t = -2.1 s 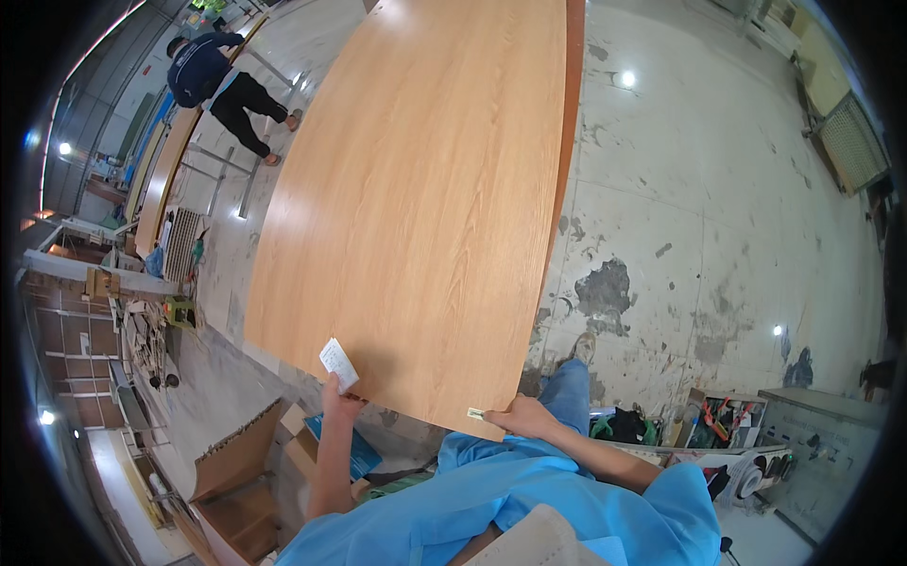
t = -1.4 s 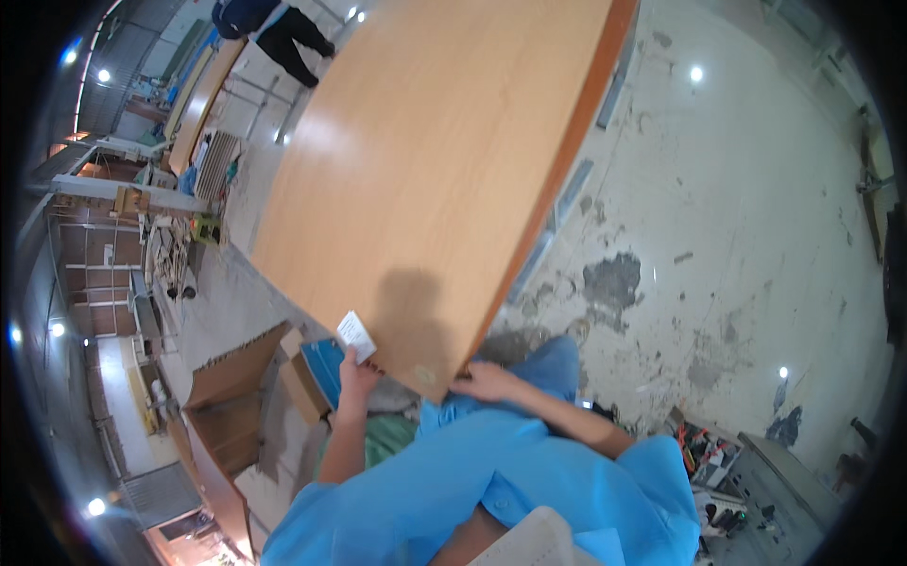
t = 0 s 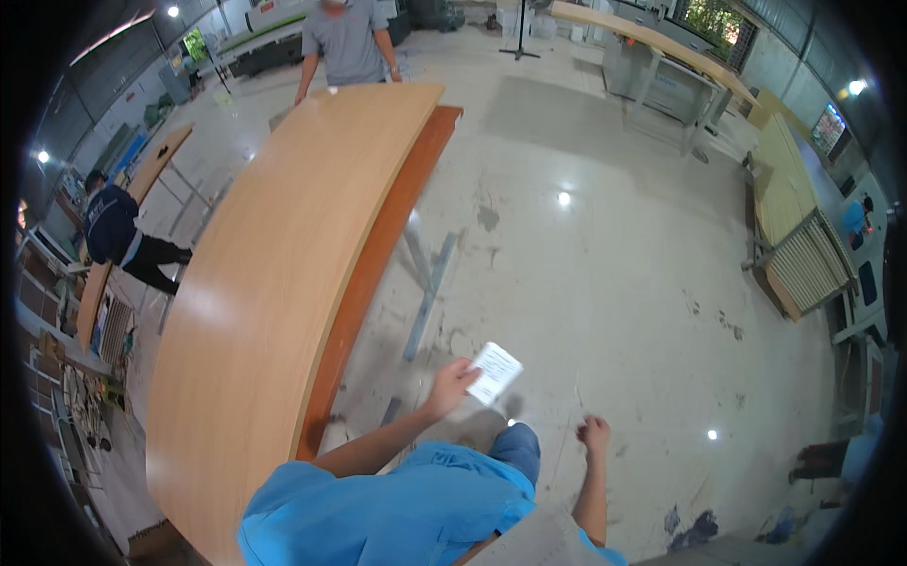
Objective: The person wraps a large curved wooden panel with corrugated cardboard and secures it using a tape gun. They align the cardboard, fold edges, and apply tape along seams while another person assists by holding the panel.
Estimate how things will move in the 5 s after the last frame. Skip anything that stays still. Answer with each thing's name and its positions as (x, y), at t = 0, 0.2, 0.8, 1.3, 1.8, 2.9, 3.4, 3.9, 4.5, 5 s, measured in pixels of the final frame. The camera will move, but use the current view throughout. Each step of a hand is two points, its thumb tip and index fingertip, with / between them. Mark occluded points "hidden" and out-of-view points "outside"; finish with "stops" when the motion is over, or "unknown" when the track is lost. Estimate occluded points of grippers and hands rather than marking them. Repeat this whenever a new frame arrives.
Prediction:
large light wooden panel: (283, 248) (283, 248) (283, 248) (357, 162) (389, 140) (416, 158) stops
folded strip of white labels: (493, 374) (543, 303) (480, 203) (483, 198) (525, 166) (566, 191) (567, 187) (564, 191) (532, 130) (526, 91)
left hand: (479, 370)/(481, 372) (532, 297)/(531, 301) (467, 197)/(467, 205) (485, 199)/(491, 202) (529, 166)/(532, 167) (569, 190)/(568, 194) (568, 188)/(566, 192) (563, 190)/(563, 196) (531, 131)/(537, 132) (532, 87)/(522, 96)
right hand: (588, 415)/(583, 419) (610, 410)/(605, 415) (497, 108)/(499, 118) (418, 112)/(423, 121) (438, 115)/(442, 129) (538, 199)/(540, 203) (519, 155)/(515, 162) (516, 157)/(513, 163) (530, 127)/(526, 134) (517, 91)/(517, 96)

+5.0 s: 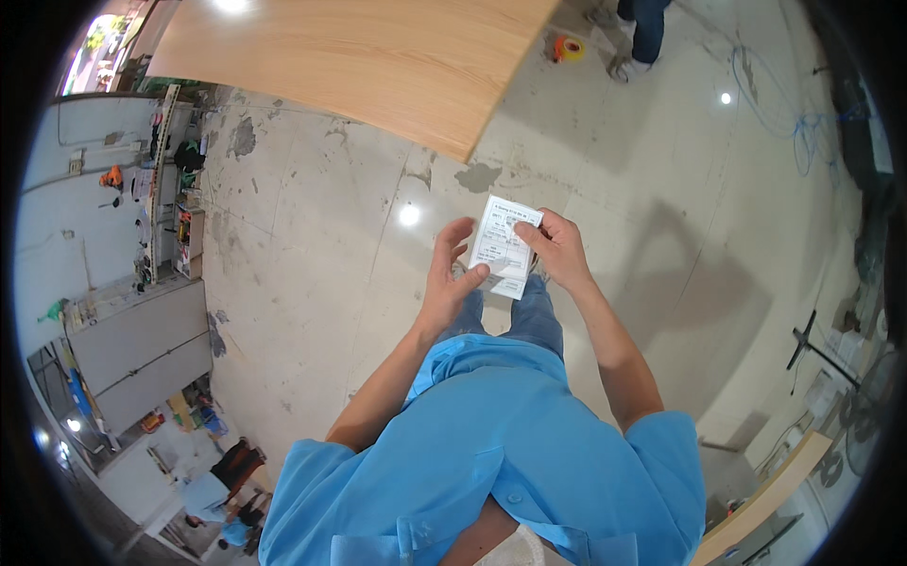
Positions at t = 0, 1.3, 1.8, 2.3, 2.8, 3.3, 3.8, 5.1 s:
folded strip of white labels: (505, 248) (412, 214) (383, 247) (370, 230) (312, 158) (225, 112) (178, 123) (169, 164)
single white paper label: hidden hidden hidden hidden hidden (274, 102) (267, 42) (164, 95)
left hand: (485, 259)/(468, 225) (395, 253)/(408, 237) (374, 242)/(388, 237) (365, 208)/(367, 209) (311, 137)/(311, 138) (227, 94)/(228, 97) (163, 116)/(168, 118) (163, 159)/(163, 162)
right hand: (518, 226)/(517, 226) (431, 181)/(424, 197) (411, 188)/(435, 170) (367, 197)/(381, 206) (312, 126)/(320, 135) (270, 79)/(268, 90) (262, 30)/(270, 28) (166, 90)/(167, 91)

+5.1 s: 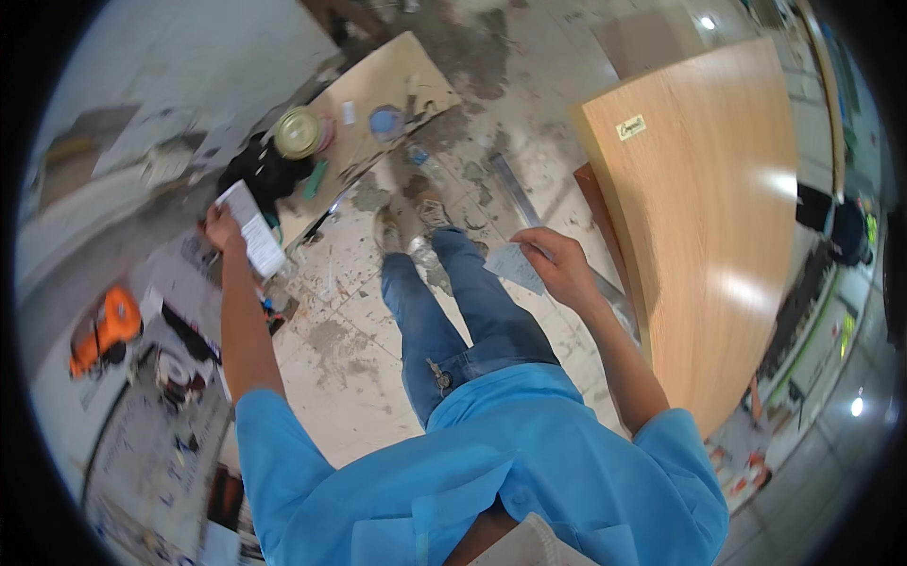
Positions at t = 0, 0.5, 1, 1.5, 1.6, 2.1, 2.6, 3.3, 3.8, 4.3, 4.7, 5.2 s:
single white paper label: (516, 266) (540, 316) (629, 273) (714, 134) (712, 105) (725, 50) (691, 20) hidden hidden hidden hidden hidden
left hand: (227, 202)/(218, 202) (464, 290)/(475, 278) (616, 261)/(611, 260) (694, 109)/(687, 109) (701, 73)/(697, 73) (710, 19)/(709, 23) outside unknown
right hand: (529, 250)/(519, 242) (563, 293)/(568, 275) (660, 259)/(659, 250) (673, 243)/(669, 236) (674, 246)/(672, 239) (673, 286)/(656, 279) (687, 22)/(700, 33) outside outside outside outside outside

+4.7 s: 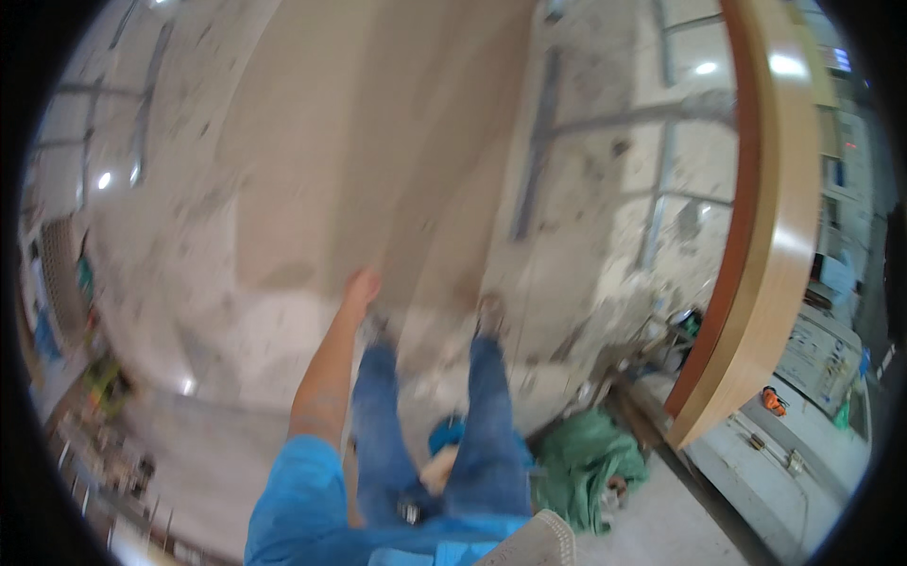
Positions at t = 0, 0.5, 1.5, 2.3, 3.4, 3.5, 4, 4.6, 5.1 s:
single white paper label: hidden hidden hidden (590, 449) (673, 437) (680, 420) (686, 367) (714, 389) (714, 389)
corrugated cardboard sheet: (376, 141) (376, 141) (421, 154) (438, 13) hidden hidden (784, 59) (724, 237) (764, 215)
left hand: (370, 266)/(373, 269) (388, 240)/(392, 244) (380, 198)/(375, 197) (313, 187)/(303, 188) unknown
right hand: (555, 450)/(554, 442) (556, 429)/(557, 423) (515, 488)/(516, 486) (592, 446)/(596, 438) (683, 442)/(684, 437) (685, 427)/(684, 424) (690, 374)/(684, 372) (793, 510)/(805, 502) (803, 470)/(810, 458)

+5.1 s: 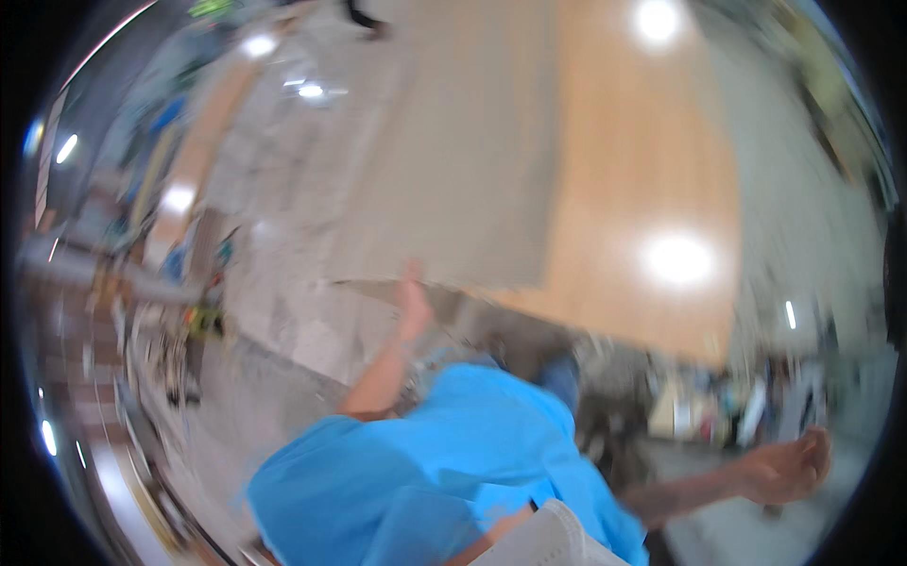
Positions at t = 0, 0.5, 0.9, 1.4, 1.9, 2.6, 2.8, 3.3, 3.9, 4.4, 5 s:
large light wooden panel: (638, 163) (627, 142) (636, 153) (644, 157) (605, 162) (599, 155) (601, 156) (604, 171) (604, 176) (604, 178) (600, 185)
corrugated cardboard sheet: (461, 141) (471, 124) (461, 127) (491, 143) (450, 114) (448, 124) (442, 132) (428, 163) (441, 197) (422, 209) (423, 236)
left hand: (409, 260)/(413, 259) (421, 259)/(418, 266) (426, 260)/(423, 262) (446, 262)/(449, 263) (381, 243)/(389, 234) (363, 229)/(365, 234) (366, 241)/(366, 243) (421, 283)/(412, 284) (552, 357)/(548, 350) (505, 384)/(513, 377) (441, 336)/(443, 329)
right hand: (792, 475)/(808, 448) (721, 356)/(704, 356) (686, 356)/(661, 340) (649, 331)/(620, 320) (674, 331)/(640, 323) (704, 337)/(671, 328) (705, 340)/(673, 332) (699, 339)/(668, 335) (691, 343)/(659, 337) (684, 343)/(656, 338) (694, 343)/(663, 340)

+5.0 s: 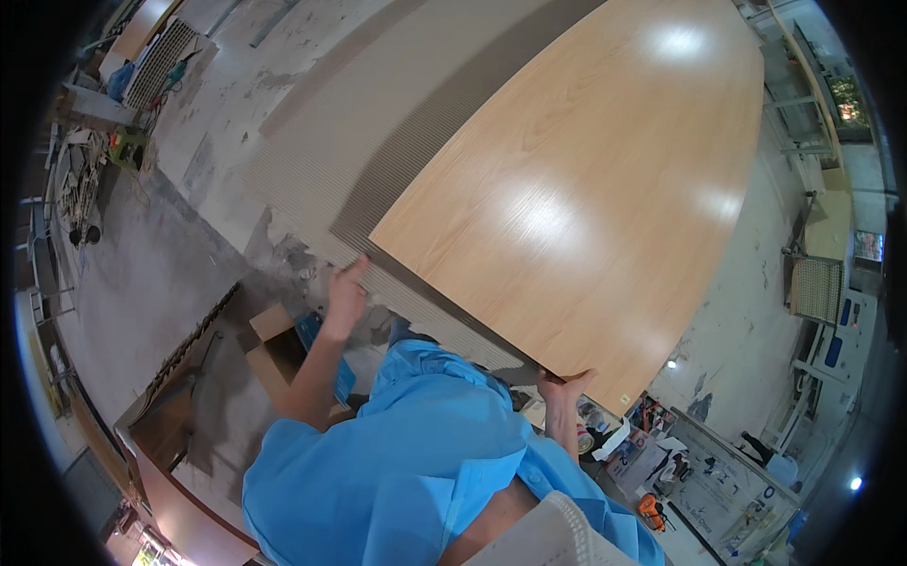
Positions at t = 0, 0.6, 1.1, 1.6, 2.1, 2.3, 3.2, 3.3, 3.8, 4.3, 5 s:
large light wooden panel: (595, 184) (613, 180) (616, 178) (615, 189) (609, 195) (610, 193) (621, 163) (617, 165) (607, 186) (609, 174) (599, 177)
corrugated cardboard sheet: (390, 141) (406, 131) (405, 127) (405, 151) (402, 156) (402, 153) (433, 104) (438, 89) (394, 127) (409, 123) (429, 112)
left hand: (364, 258)/(367, 250) (391, 289)/(394, 281) (400, 292)/(400, 285) (404, 294)/(407, 293) (402, 292)/(403, 289) (400, 291)/(402, 287) (287, 171)/(297, 166) (298, 168)/(306, 161) (292, 164)/(291, 148) (309, 177)/(318, 171) (324, 162)/(328, 162)
right hand: (601, 372)/(575, 352) (595, 363)/(569, 346) (598, 370)/(577, 356) (605, 373)/(588, 360) (607, 375)/(591, 362) (607, 372)/(590, 363) (589, 367)/(556, 361) (588, 363)/(554, 355) (585, 359)/(563, 343) (546, 337)/(520, 331) (516, 299)/(504, 290)

